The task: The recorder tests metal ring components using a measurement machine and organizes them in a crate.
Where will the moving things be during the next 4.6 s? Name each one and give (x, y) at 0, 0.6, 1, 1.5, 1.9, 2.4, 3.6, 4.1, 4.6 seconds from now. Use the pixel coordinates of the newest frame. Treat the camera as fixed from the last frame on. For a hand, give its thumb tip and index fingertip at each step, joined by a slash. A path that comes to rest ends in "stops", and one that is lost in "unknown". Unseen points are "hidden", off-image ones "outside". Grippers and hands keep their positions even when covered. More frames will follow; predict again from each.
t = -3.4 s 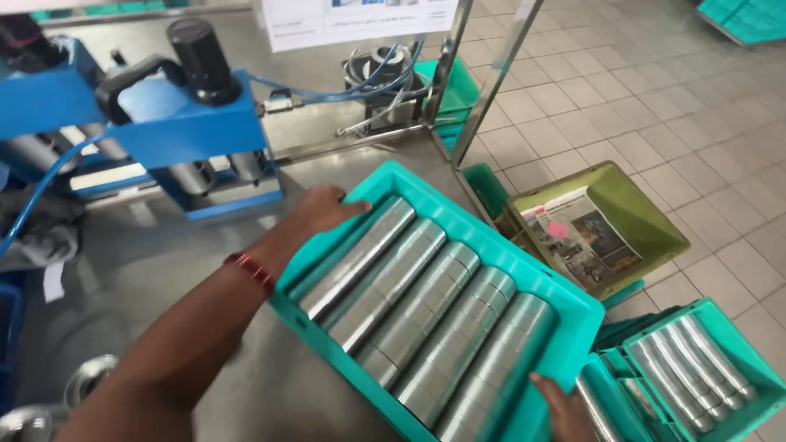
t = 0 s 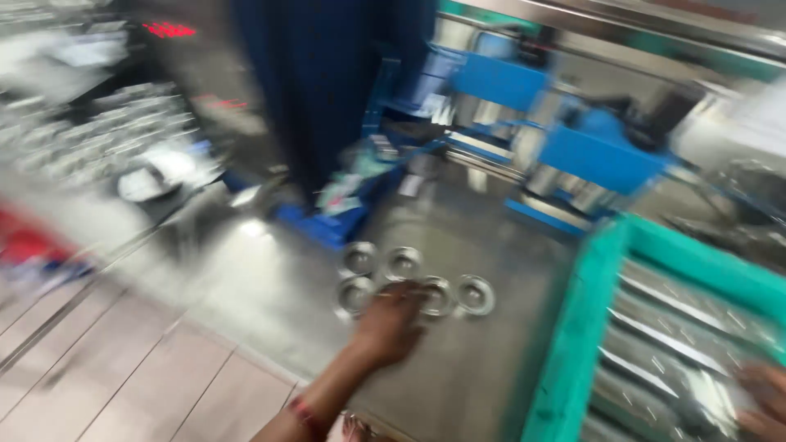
shiny metal ring: (432, 296) (413, 284) (416, 289) (379, 298) (356, 298) (281, 297) (288, 301) stops
shiny metal ring: (473, 295) (473, 295) (473, 295) (457, 294) (441, 298) (362, 300) hidden (374, 304) (374, 304)
shiny metal ring: hidden (460, 335) (432, 345) (431, 341) (409, 344) (339, 341) (346, 344) stops
shiny metal ring: hidden hidden hidden (697, 399) (680, 359) (445, 300) (415, 252) (408, 231) (408, 231)
shiny metal ring: hidden hidden hidden hidden hidden hidden (415, 290) (406, 254) (417, 262)
shiny metal ring: hidden hidden hidden hidden hidden hidden (678, 348) (469, 268) (455, 263)
shiny metal ring: hidden hidden hidden hidden hidden hidden (644, 335) (445, 266) (447, 317)
left hand: (422, 331)/(425, 295) (409, 294)/(415, 260) (401, 294)/(417, 265) (443, 313)/(454, 287) (436, 330)/(436, 296) (359, 329)/(357, 303) (410, 282)/(424, 254) (370, 241)/(376, 217) (434, 257)/(440, 233)
right hand: (714, 418)/(715, 367) (468, 336)/(482, 325) (456, 353)/(459, 330) (679, 371)/(710, 377) (730, 376)/(738, 336) (441, 317)/(438, 282) (681, 356)/(691, 317) (457, 291)/(446, 268) (603, 335)/(642, 326)

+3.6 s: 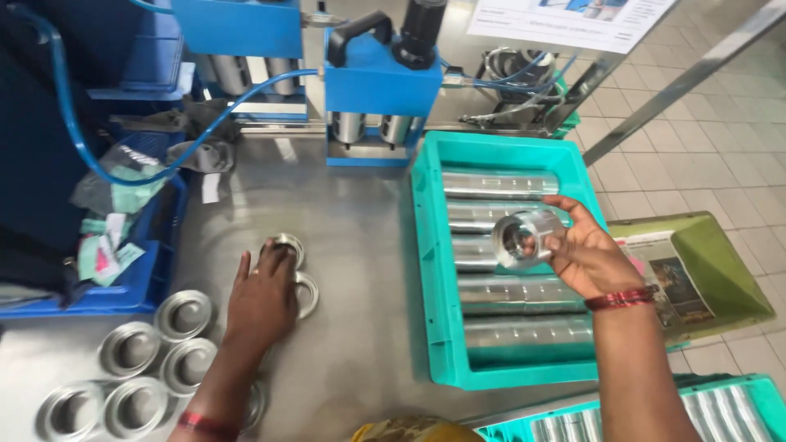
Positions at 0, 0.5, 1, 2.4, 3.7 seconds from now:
shiny metal ring: (284, 252) (260, 231) stops
shiny metal ring: (301, 295) (269, 265) (287, 268) (274, 268) (274, 268)
shiny metal ring: (540, 233) (347, 244) (321, 241) stops
shiny metal ring: (516, 242) (317, 262) (343, 316) (319, 313) (307, 288)
left hand: (292, 288)/(293, 251) (219, 272)/(210, 241) (299, 259)/(294, 230) (309, 332)/(294, 312) (541, 284)/(527, 251)
right hand: (546, 243)/(541, 204) (344, 277)/(321, 260) (485, 249)/(510, 225) unknown

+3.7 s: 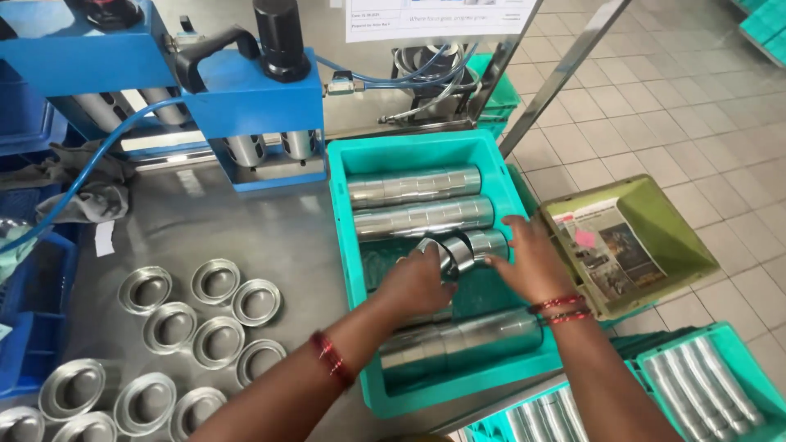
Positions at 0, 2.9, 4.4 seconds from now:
shiny metal ring: (452, 253) (228, 426) (220, 415)
shiny metal ring: hidden (415, 225) (278, 405)
left hand: (449, 285)/(434, 251) (260, 422)/(260, 411) (241, 417)/(240, 393)
right hand: (488, 261)/(505, 220) (425, 248)/(420, 201) outside/(254, 377)

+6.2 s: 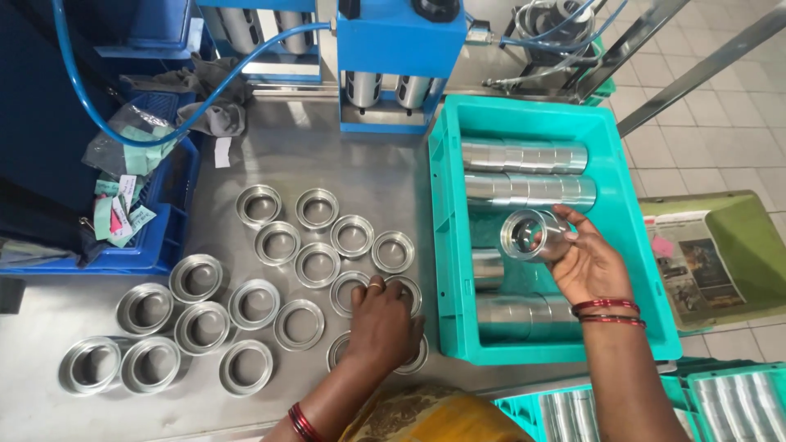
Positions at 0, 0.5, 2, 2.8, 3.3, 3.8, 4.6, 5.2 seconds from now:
shiny metal ring: (196, 279) (196, 279) (179, 289) (178, 261) (178, 261) (178, 261) (178, 261) hidden
shiny metal ring: (151, 363) (151, 363) (151, 363) (151, 363) (158, 373) outside outside outside
shiny metal ring: (351, 293) (372, 279) hidden hidden hidden hidden hidden hidden
short stack of metal rings: (534, 235) (416, 184) hidden hidden hidden hidden hidden hidden
left hand: (420, 320)/(408, 305) (377, 281)/(373, 282) (134, 371)/(143, 333) outside outside outside outside outside
right hand: (573, 235)/(557, 208) (422, 199)/(417, 157) (295, 306)/(279, 276) (113, 410)/(132, 356) (129, 387)/(182, 347) outside outside/(3, 290) outside

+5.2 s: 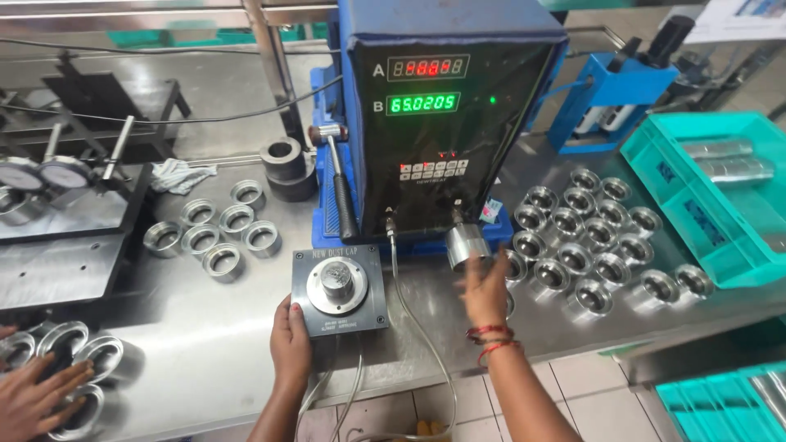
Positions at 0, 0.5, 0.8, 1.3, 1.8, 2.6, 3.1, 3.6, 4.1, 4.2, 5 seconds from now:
shiny metal ring: (502, 307) (502, 307) (502, 307) (502, 307) (502, 307) (469, 259) (469, 251) (463, 251) (475, 259) (473, 257) (471, 246)
shiny metal ring: (467, 247) (472, 249) (477, 286) (327, 273) stops
left hand: (294, 308)/(295, 296) (292, 320)/(274, 300) (280, 312)/(265, 292) (255, 317)/(253, 303) (353, 306)/(326, 244) (271, 283)/(271, 268) (257, 278)/(259, 275) (271, 277)/(274, 270) (265, 274)/(267, 269) stops
right hand: (465, 256)/(494, 244) (464, 250)/(498, 235) (478, 273)/(488, 268) (312, 298)/(332, 243) (382, 305)/(402, 264) (446, 269)/(491, 256) (449, 262)/(492, 252) (445, 262)/(483, 248) (453, 267)/(496, 250) (452, 264)/(494, 248) (452, 259)/(487, 246)

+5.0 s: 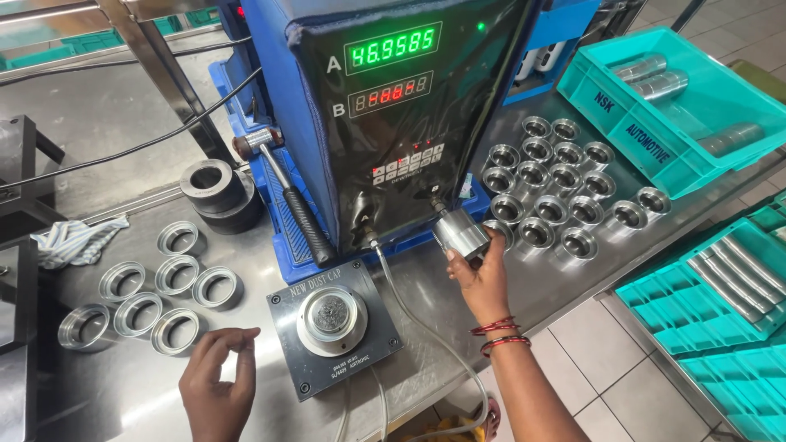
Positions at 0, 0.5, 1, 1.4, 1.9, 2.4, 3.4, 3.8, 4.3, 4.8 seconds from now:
shiny metal ring: (497, 235) (497, 235) (497, 235) (497, 235) (497, 235) (497, 235) (489, 268) (465, 235) stops
shiny metal ring: (463, 235) (466, 233) (456, 250) (458, 235) (451, 310) (331, 318) stops
shiny metal ring: (330, 316) (330, 316) (330, 316) (328, 317) (321, 327) (234, 378) (230, 369) stops
left hand: (247, 342)/(247, 339) (242, 345)/(243, 337) (295, 350)/(284, 326) (321, 346)/(291, 280) (350, 345)/(317, 281) (267, 375)/(216, 344) (250, 353)/(228, 324) (238, 371)/(222, 345) (245, 373)/(236, 350) (245, 370)/(242, 349)
right hand: (449, 255)/(479, 229) (453, 250)/(484, 228) (454, 262)/(507, 224) (482, 237)/(480, 228) (454, 311)/(443, 279) (321, 347)/(313, 289) (475, 281)/(503, 257) (449, 258)/(490, 231) (447, 259)/(483, 232) (447, 253)/(483, 232)

